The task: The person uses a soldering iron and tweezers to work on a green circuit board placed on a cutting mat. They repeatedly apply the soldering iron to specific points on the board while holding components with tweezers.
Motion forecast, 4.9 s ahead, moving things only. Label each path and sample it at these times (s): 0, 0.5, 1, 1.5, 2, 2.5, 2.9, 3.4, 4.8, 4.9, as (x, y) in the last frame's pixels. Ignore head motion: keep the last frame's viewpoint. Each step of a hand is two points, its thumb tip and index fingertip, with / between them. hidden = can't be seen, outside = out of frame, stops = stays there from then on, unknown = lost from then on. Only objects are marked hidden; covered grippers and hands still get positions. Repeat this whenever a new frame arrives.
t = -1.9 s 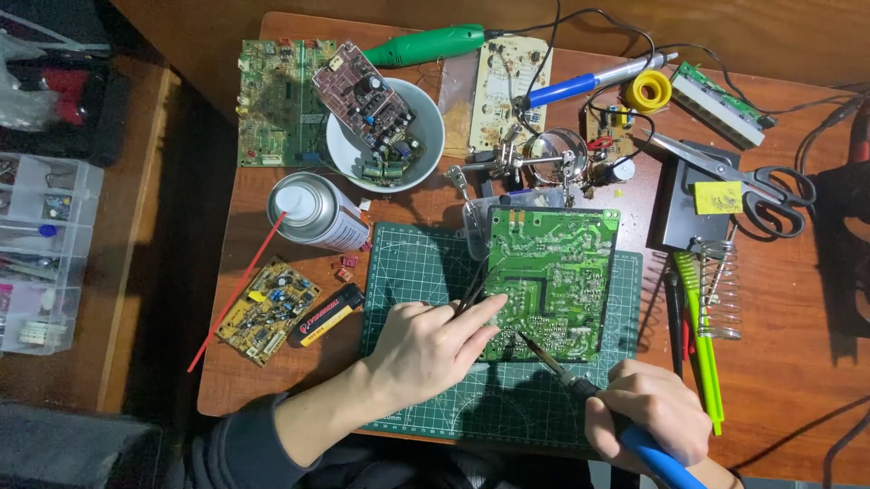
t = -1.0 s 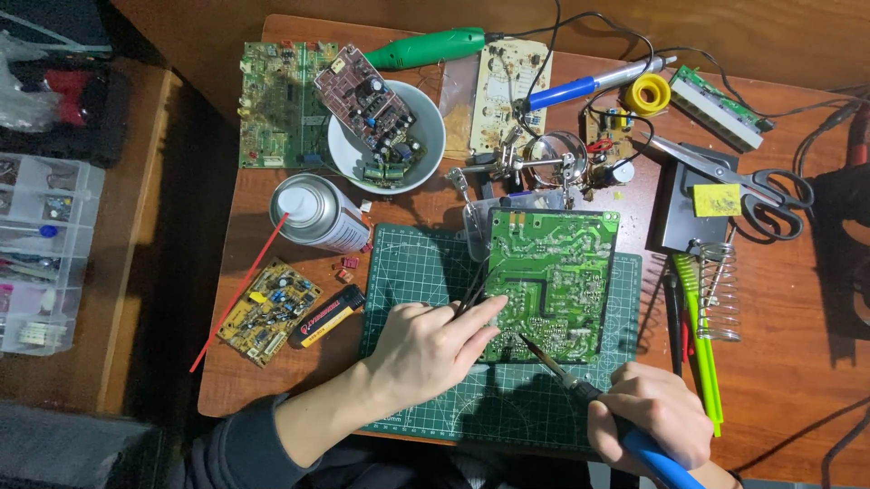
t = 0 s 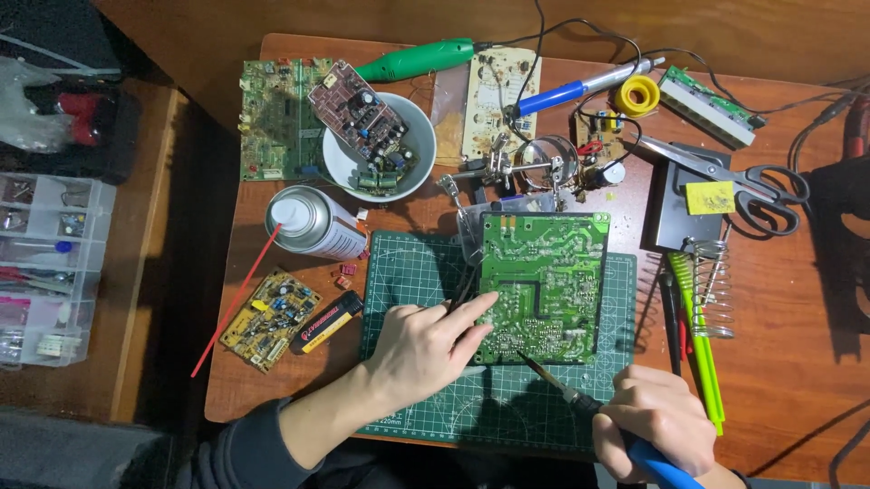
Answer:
right hand: (596, 408)/(601, 426) (602, 412)/(612, 437) (623, 416)/(626, 425) (595, 403)/(600, 416) (576, 404)/(585, 411) (583, 400)/(593, 418) (586, 397)/(592, 412) (591, 392)/(597, 407) (587, 391)/(592, 415) (589, 392)/(596, 417)

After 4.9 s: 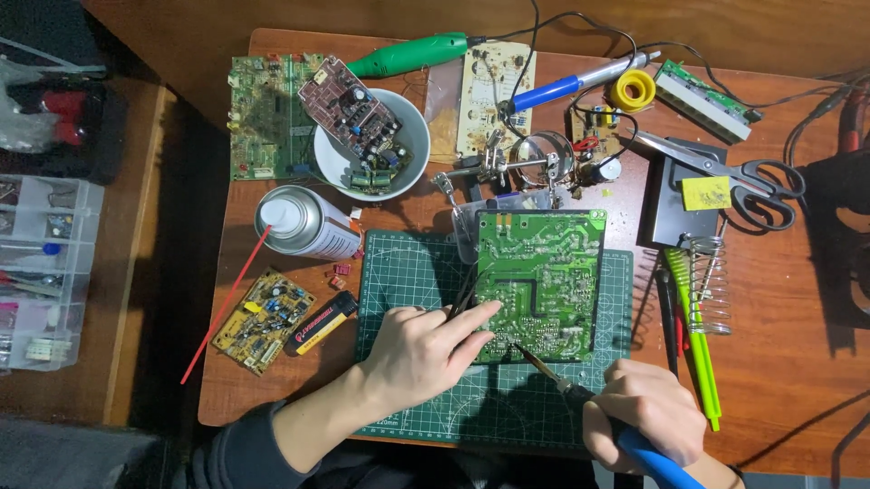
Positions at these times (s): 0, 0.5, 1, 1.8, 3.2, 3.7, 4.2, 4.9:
blue-handled soldering iron with black collar: (601, 412) (599, 411) (602, 412) (629, 414) (608, 412) (609, 411) (614, 410) (628, 406)
right hand: (587, 392)/(593, 417) (583, 395)/(591, 412) (590, 394)/(594, 414) (616, 398)/(623, 417) (590, 391)/(597, 412) (590, 397)/(599, 411) (594, 387)/(601, 406) (607, 377)/(621, 406)

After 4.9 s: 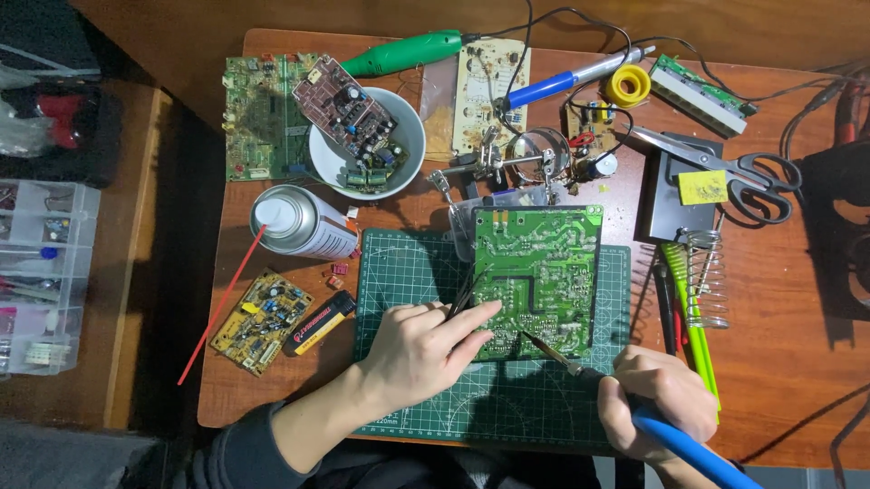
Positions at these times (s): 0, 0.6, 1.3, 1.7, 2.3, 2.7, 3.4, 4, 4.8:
right hand: (604, 372)/(619, 401) (602, 378)/(614, 400) (595, 385)/(601, 403) (589, 388)/(598, 403) (593, 381)/(601, 401) (610, 376)/(622, 402) (605, 380)/(614, 402) (604, 377)/(616, 402) (597, 382)/(609, 408)

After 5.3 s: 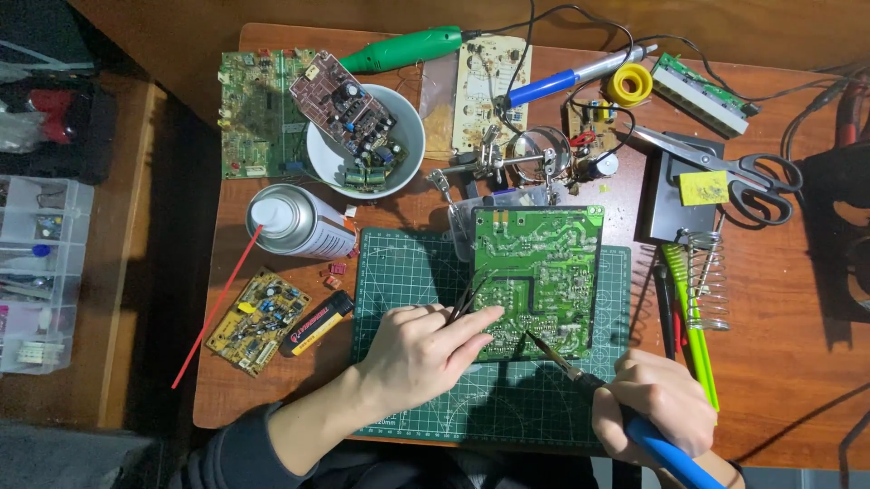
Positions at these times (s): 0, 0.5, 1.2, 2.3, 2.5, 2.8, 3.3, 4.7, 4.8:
left hand: (488, 335)/(498, 309) (487, 335)/(498, 307) (488, 335)/(499, 309) (487, 336)/(497, 310) (486, 335)/(498, 309) (488, 336)/(498, 310) (486, 336)/(498, 311) (483, 329)/(501, 298) (468, 327)/(498, 303)
right hand: (599, 383)/(609, 408) (603, 379)/(613, 406) (601, 381)/(609, 407) (600, 385)/(614, 420) (595, 387)/(607, 414) (603, 381)/(613, 410) (611, 381)/(628, 412) (615, 402)/(619, 419) (616, 400)/(619, 418)

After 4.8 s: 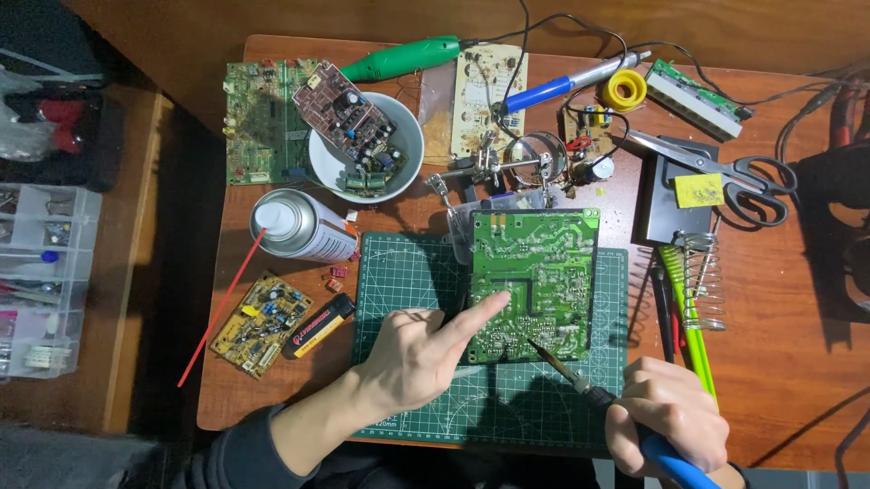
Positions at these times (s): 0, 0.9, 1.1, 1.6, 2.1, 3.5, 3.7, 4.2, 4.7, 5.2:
blue-handled soldering iron with black collar: (618, 414) (580, 416) (568, 417) (562, 411) (567, 408) stops
left hand: (468, 329)/(497, 304) (459, 322)/(488, 298) (458, 310)/(480, 275) (462, 315)/(487, 281) (460, 319)/(492, 286) stops
right hand: (613, 399)/(617, 417) (559, 412)/(571, 414) (553, 411)/(563, 420) (545, 404)/(555, 410) (545, 406)/(556, 409) (550, 392)/(558, 402) (551, 391)/(562, 405) stops

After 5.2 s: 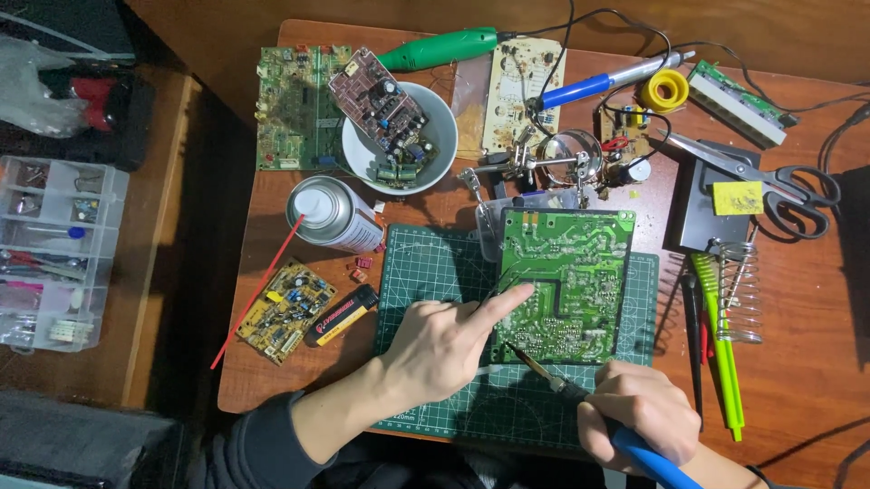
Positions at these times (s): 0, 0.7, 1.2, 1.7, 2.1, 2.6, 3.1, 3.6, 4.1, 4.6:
right hand: (579, 397)/(589, 414) (579, 398)/(589, 414) (582, 393)/(591, 413) (582, 393)/(593, 412) (588, 395)/(597, 415) (582, 391)/(591, 409) (584, 404)/(592, 414) (568, 414)/(577, 416) stops

